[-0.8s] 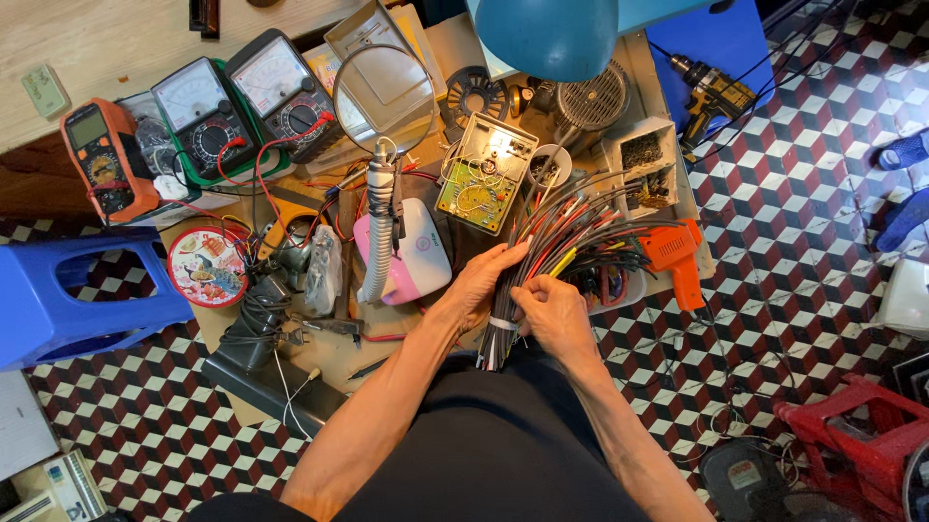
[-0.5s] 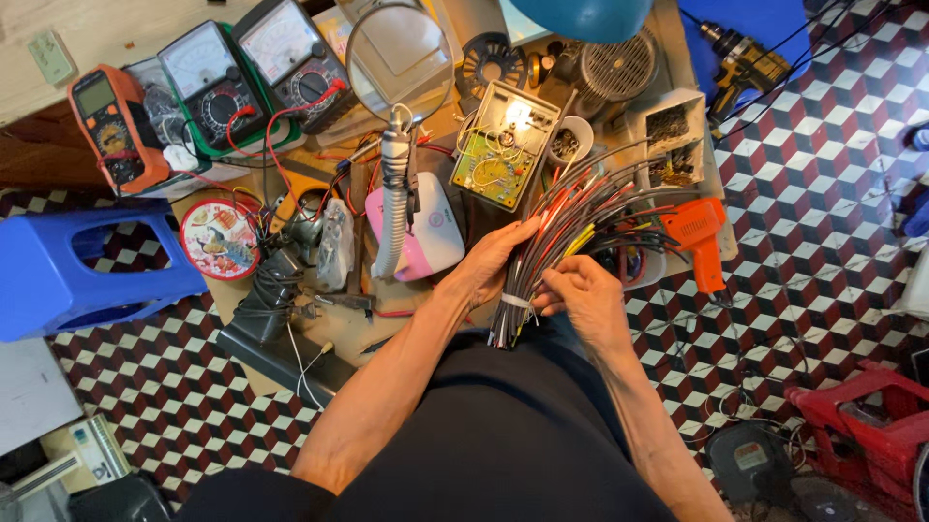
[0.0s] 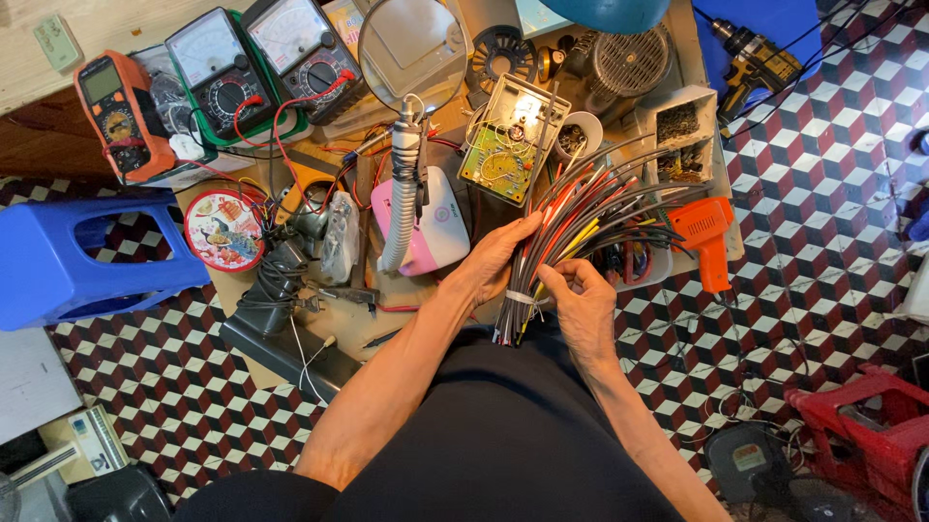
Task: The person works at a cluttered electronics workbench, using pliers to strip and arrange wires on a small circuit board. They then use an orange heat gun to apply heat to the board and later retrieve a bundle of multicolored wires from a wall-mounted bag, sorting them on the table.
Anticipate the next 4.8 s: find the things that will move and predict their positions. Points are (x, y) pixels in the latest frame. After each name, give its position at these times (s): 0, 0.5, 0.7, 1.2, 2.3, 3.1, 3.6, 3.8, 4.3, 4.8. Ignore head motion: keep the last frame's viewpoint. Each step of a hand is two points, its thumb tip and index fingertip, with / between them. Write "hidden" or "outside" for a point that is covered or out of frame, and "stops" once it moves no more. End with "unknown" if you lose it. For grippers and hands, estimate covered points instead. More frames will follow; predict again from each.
bundle of multicolored wires: (559, 232) (554, 240) (561, 241) (597, 215) (612, 224) (595, 235) (596, 229) (585, 224) (535, 235) (528, 252)
left hand: (535, 209)/(557, 219) (533, 217)/(551, 227) (532, 220)/(552, 226) (565, 192)/(588, 203) (602, 237)/(600, 216) (579, 230)/(583, 251) (575, 223)/(582, 237) (562, 221)/(571, 227) (507, 234)/(525, 249) (503, 250)/(518, 257)
right hand: (545, 270)/(545, 273) (525, 292)/(531, 304) (539, 281)/(547, 295) (585, 266)/(588, 245) (601, 266)/(625, 242) (642, 243)/(635, 250) (641, 240)/(628, 249) (633, 243)/(618, 241) (582, 235)/(572, 234) (577, 250)/(567, 248)

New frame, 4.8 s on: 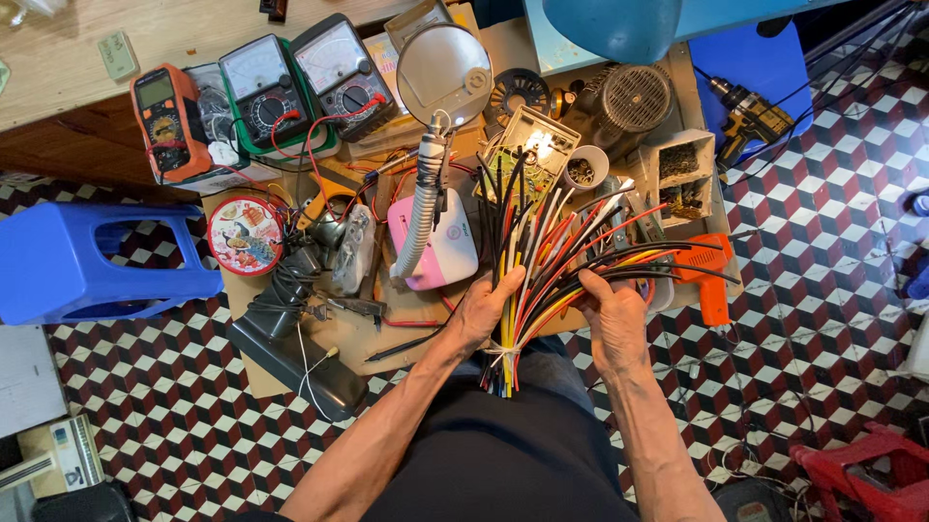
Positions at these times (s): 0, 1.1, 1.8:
left hand: (515, 272)/(529, 282) (544, 291)/(536, 276) (527, 287)/(525, 277)

